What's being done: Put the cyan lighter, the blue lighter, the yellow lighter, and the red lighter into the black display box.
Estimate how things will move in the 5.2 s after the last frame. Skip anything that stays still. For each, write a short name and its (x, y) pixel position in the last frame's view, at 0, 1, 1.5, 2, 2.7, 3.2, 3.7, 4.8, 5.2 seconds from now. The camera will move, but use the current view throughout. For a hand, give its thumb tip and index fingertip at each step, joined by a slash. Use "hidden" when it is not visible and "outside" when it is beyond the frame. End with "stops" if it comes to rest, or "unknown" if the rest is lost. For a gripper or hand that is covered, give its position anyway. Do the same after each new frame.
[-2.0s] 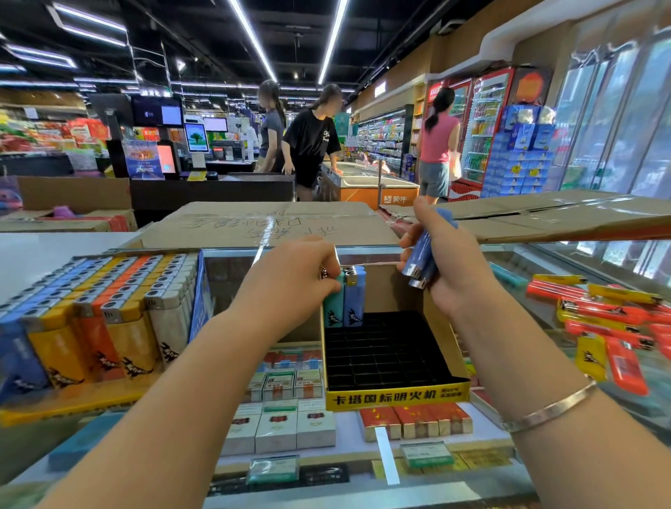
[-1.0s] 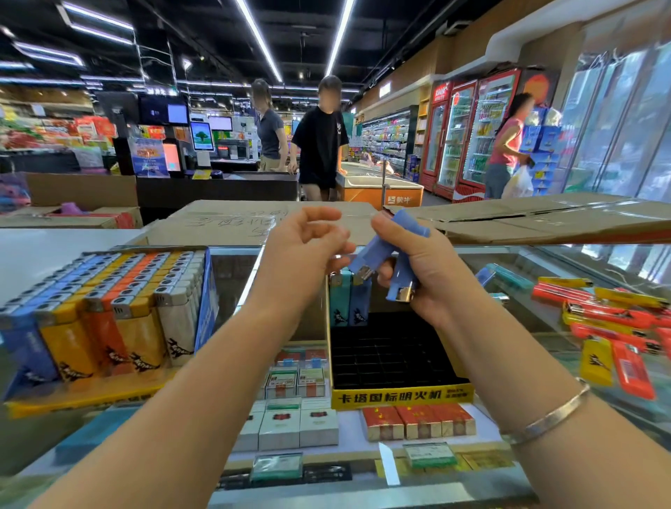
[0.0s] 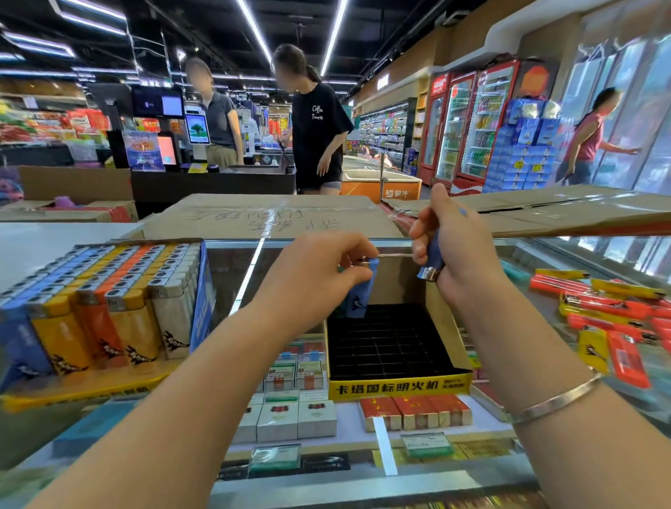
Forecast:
yellow and black display box: (390, 334) (390, 334) (390, 334) (391, 333) (389, 334) (391, 329) (384, 325) (402, 330) (406, 333)
blue lighter: (433, 255) (404, 234) (368, 241) (362, 289) (361, 305) (364, 312) stops
blue lighter: (484, 265) (484, 265) (484, 265) (484, 265) (484, 265) hidden hidden (463, 275) (481, 287)
cyan lighter: hidden hidden hidden hidden hidden (459, 292) (471, 272) hidden hidden
left hand: (371, 267)/(383, 252) (384, 233)/(378, 226) (350, 218)/(354, 204) (372, 263)/(387, 249) (372, 282)/(382, 261) (333, 302)/(357, 245) (327, 294)/(338, 250) (346, 296)/(360, 260) (349, 296)/(360, 251)
right hand: (438, 182)/(422, 215) (414, 176)/(408, 211) (365, 211)/(392, 224) (381, 245)/(380, 253) (382, 247)/(379, 256) (469, 280)/(453, 269) (474, 279)/(476, 267) (466, 285)/(470, 273) (550, 279)/(559, 281)

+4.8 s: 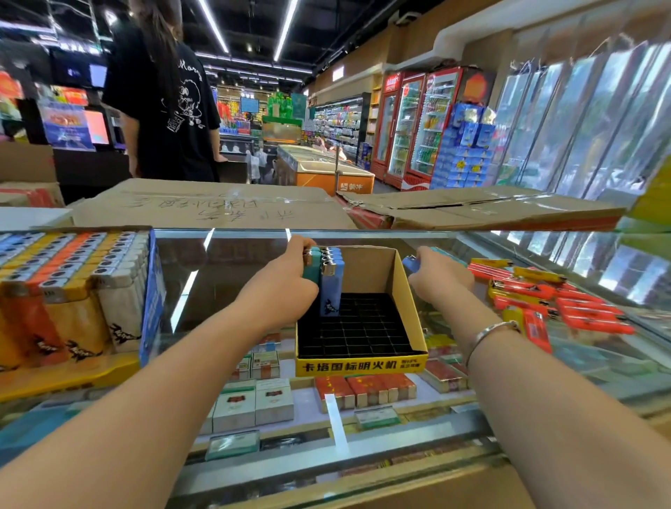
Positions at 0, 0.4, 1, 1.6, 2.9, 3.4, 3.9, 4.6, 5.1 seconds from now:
yellow and black display box: (356, 315) (360, 318) (360, 318) (344, 331) (344, 334) (342, 326) (329, 324) stops
blue lighter: (411, 263) (426, 274) (452, 293) (378, 214) (339, 245) (372, 220) (369, 244) (369, 246) (384, 237)
cyan lighter: hidden hidden hidden (392, 251) (350, 246) (382, 226) (378, 246) (379, 248) (398, 274)
yellow lighter: (513, 318) (513, 318) (477, 325) (352, 241) (335, 285) (335, 278) (325, 273) (323, 281) (322, 279)
left hand: (304, 284)/(318, 249) (307, 284)/(318, 241) (305, 287)/(322, 241) (299, 279)/(311, 233) (330, 302)/(332, 253) (341, 263)/(336, 261) (322, 250)/(332, 240) (332, 250)/(333, 258) (337, 226)/(344, 193)
right hand: (413, 273)/(417, 263) (482, 267)/(489, 268) (459, 320)/(455, 308) (341, 210)/(349, 199) (317, 260)/(334, 253) (346, 235)/(347, 229) (349, 262)/(351, 255) (349, 262)/(351, 259) (368, 193)/(343, 210)

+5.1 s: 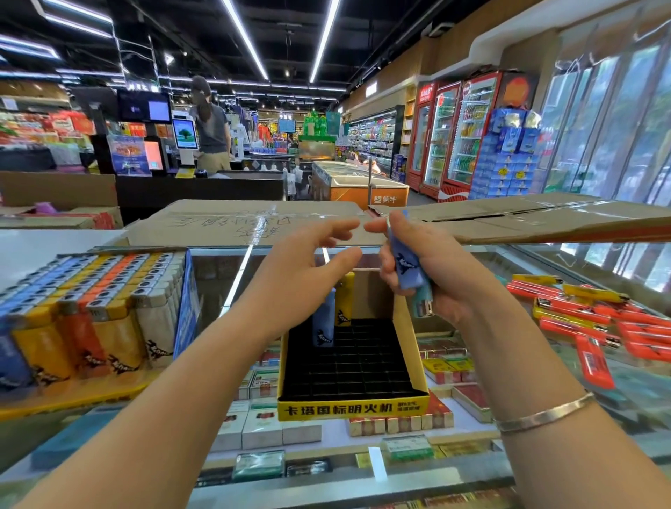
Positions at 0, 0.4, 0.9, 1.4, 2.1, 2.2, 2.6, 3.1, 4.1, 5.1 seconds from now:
yellow and black display box: (352, 346) (352, 346) (352, 346) (352, 346) (352, 346) (352, 346) (352, 346) (350, 346) (367, 341) (433, 350)
blue lighter: (405, 257) (389, 285) (322, 308) (323, 324) stops
cyan lighter: (423, 295) (414, 321) (415, 292) (414, 289) (357, 248) (360, 247) (303, 254) (279, 290) (311, 300) (377, 313)
red lighter: (593, 362) (593, 362) (593, 362) (593, 362) (593, 362) (593, 362) (593, 362) (593, 362) (593, 362) (615, 383)
left hand: (359, 246)/(366, 212) (366, 254)/(380, 237) (332, 288)/(342, 276) (337, 306)/(339, 295) (370, 267)/(382, 230) (370, 255)/(381, 230) (316, 223)/(311, 195) (308, 265)/(306, 249) (325, 310)/(326, 267) (388, 324)/(361, 261)
right hand: (389, 212)/(365, 230) (355, 243)/(340, 262) (389, 216)/(391, 247) (402, 206)/(413, 243) (381, 220)/(373, 221) (376, 221)/(372, 226) (371, 233)/(374, 239) (369, 282)/(349, 277) (386, 278)/(365, 273) (576, 343)/(579, 347)

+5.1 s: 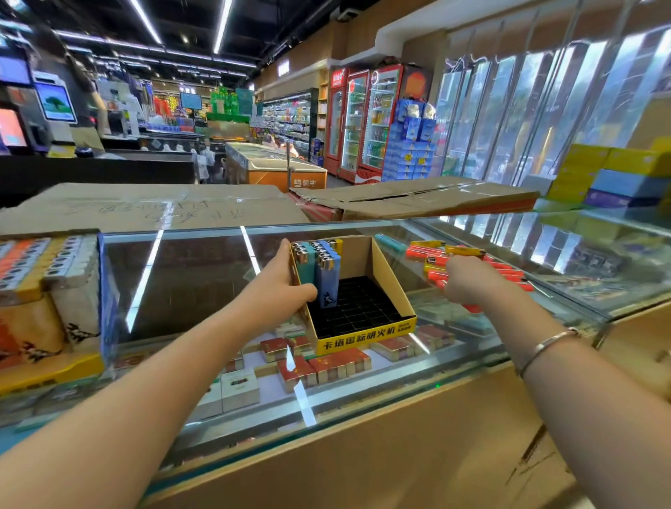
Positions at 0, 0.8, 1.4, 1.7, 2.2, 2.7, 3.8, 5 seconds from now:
yellow and black display box: (349, 297) (352, 296) (345, 300) (338, 299) (307, 304) (286, 306) stops
yellow lighter: hidden hidden (434, 268) (426, 273) (376, 245) (310, 209) (285, 222) (277, 277)
red lighter: hidden hidden hidden hidden (388, 244) (332, 206) (336, 213) (318, 214)
red lighter: (471, 305) (432, 271) (415, 257) (406, 249) (390, 235) (336, 185) (338, 223) (330, 226)
left hand: (314, 285)/(287, 234) (313, 286)/(294, 235) (302, 289)/(291, 236) (293, 289)/(286, 239) (258, 280)/(276, 237) (234, 276)/(263, 257) (264, 198)/(267, 175) (288, 254)/(297, 240)
right hand: (452, 285)/(452, 287) (446, 276)/(437, 275) (450, 274)/(443, 271) (442, 271)/(432, 269) (390, 262)/(384, 254) (313, 177)/(317, 180) (316, 226)/(322, 212) (295, 235)/(303, 230)

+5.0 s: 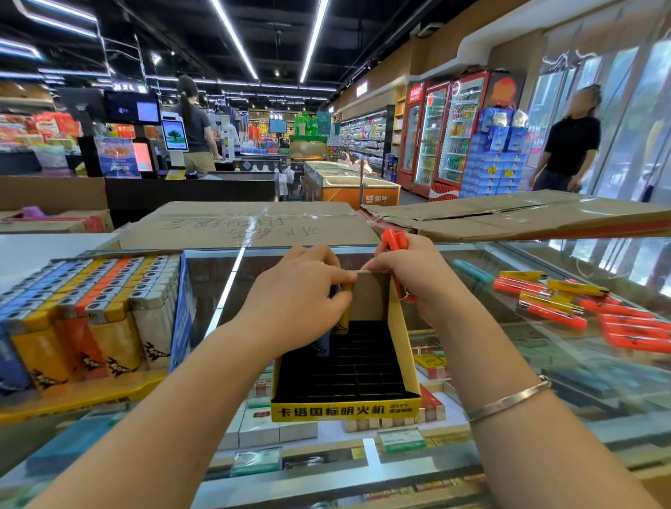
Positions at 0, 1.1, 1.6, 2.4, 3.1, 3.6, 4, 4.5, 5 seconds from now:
red lighter: (390, 241) (369, 237) (367, 271) (362, 297) (360, 303) (359, 302) (359, 302) (359, 302) hidden
red lighter: (405, 262) (409, 258) (407, 289) (407, 288) (406, 287) (382, 253) (344, 254) (351, 260) (362, 291)
left hand: (354, 285)/(365, 269) (361, 247)/(368, 224) (359, 250)/(374, 225) (368, 272)/(375, 267) (373, 274)/(376, 275) (335, 233)/(353, 243) (361, 266)/(363, 257) (352, 261)/(365, 231) (374, 281)/(380, 260)
right hand: (363, 262)/(372, 258) (380, 208)/(402, 227) (367, 263)/(366, 271) (368, 261)/(363, 269) (368, 258)/(369, 270) (384, 214)/(384, 229) (339, 247)/(358, 243) (363, 236)/(358, 210) (366, 262)/(363, 273)

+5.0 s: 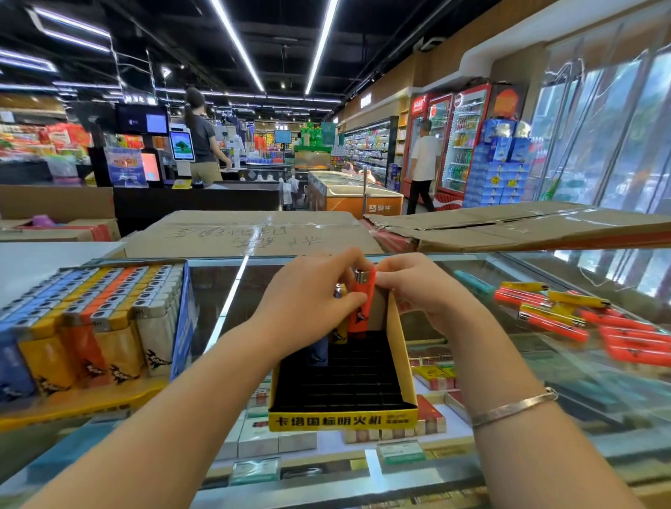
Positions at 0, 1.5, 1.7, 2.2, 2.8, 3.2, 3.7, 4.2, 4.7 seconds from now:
yellow and black display box: (343, 357) (399, 349) (407, 349) (409, 350) (408, 348) (405, 347) (399, 345) (380, 349) (367, 349)
red lighter: (361, 301) (410, 311) stops
bunch of red and yellow lighters: (553, 322) (553, 322) (553, 322) (530, 321) (524, 315) (505, 297) (494, 298) (431, 241) (385, 256)
left hand: (373, 292)/(378, 271) (371, 345)/(345, 271) (378, 343)/(346, 269) (381, 341)/(349, 269) (379, 343)/(351, 268) (366, 336)/(350, 263) (354, 328)/(357, 271) (329, 330)/(346, 278) (350, 269)/(353, 234)
right hand: (365, 273)/(362, 284) (485, 282)/(477, 288) (551, 321)/(548, 323) (529, 320)/(541, 332) (529, 317)/(528, 323) (512, 306)/(509, 302) (502, 305)/(494, 295) (415, 223)/(424, 223) (375, 227)/(368, 234)

